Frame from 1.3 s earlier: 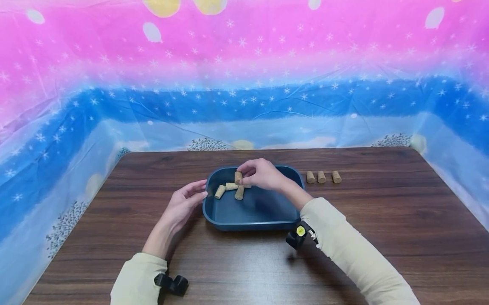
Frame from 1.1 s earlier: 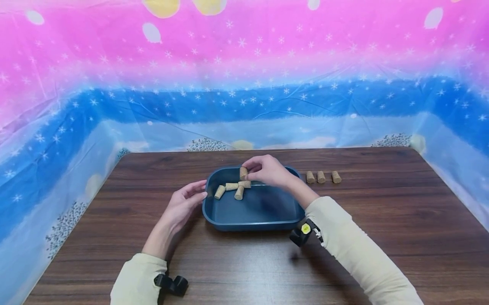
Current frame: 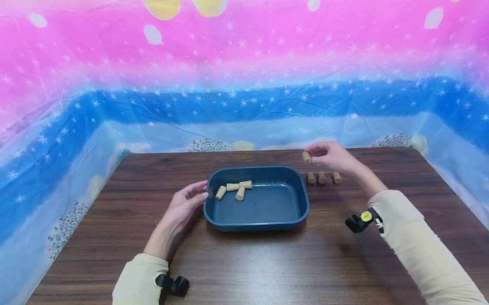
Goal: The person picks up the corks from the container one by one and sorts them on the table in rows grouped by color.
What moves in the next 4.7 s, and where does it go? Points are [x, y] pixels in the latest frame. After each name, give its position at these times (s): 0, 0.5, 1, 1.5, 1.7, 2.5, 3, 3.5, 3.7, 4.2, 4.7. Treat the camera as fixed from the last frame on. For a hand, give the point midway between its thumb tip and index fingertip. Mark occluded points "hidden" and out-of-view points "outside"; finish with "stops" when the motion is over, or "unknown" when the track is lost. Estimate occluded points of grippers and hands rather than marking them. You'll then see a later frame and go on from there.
dark brown cork: [306, 157] [329, 164] [343, 169] [351, 175] stops
right hand: [300, 156] [321, 162] [334, 166] [342, 172] [342, 174] [344, 174] [343, 175] [341, 171] [342, 165] [334, 155] [298, 159]

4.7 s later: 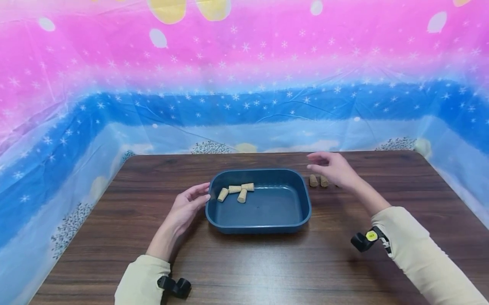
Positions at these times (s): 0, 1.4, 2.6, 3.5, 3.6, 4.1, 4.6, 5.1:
light tan cork: [242, 196] [242, 195] [240, 204] [241, 207] [241, 207] [244, 192] [254, 185] [274, 181]
right hand: [301, 161] [239, 190] [235, 202] [234, 205] [234, 205] [237, 191] [247, 184] [266, 181]

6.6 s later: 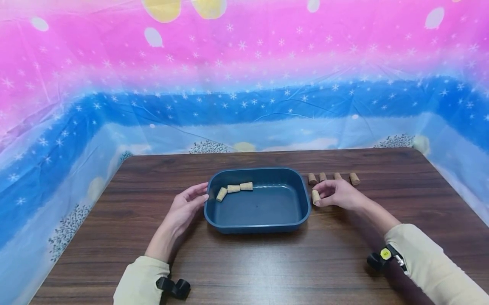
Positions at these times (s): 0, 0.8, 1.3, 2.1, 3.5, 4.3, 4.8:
right hand: [306, 195] [307, 199] [306, 198] [307, 198] [277, 171] [244, 180] [242, 186]

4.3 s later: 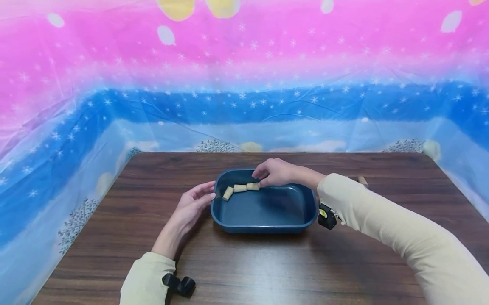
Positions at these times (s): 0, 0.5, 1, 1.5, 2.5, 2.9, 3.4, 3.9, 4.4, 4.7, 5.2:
light tan cork: [253, 186] [253, 189] [252, 197] [250, 200] [260, 192] [263, 182] [284, 175] [306, 176] [326, 185] [333, 193] [337, 203]
right hand: [251, 180] [249, 186] [246, 192] [243, 198] [252, 189] [257, 181] [276, 173] [297, 174] [316, 183] [323, 189] [326, 198]

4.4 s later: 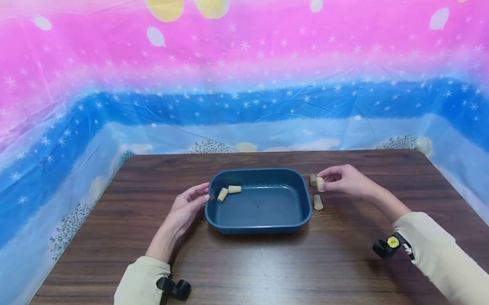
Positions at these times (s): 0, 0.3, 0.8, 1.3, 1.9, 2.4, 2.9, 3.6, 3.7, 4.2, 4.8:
light tan cork: [320, 184] [327, 191] [331, 201] stops
right hand: [310, 181] [317, 187] [320, 197] [319, 197] [319, 197] [320, 196] [320, 184] [283, 173] [276, 174] [244, 178] [229, 187]

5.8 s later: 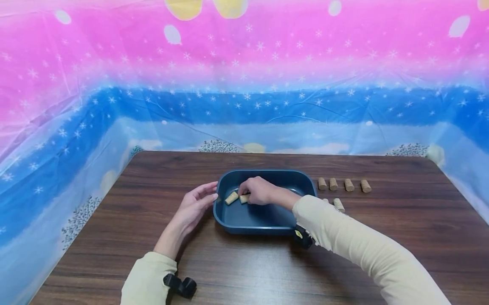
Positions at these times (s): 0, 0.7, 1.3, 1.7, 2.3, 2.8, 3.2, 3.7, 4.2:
light tan cork: [245, 198] [246, 198] [248, 200] [249, 202] [261, 190] [279, 185] [298, 180] [324, 179] [348, 190]
right hand: [239, 195] [240, 197] [241, 198] [242, 199] [254, 187] [272, 183] [289, 179] [315, 177] [336, 188]

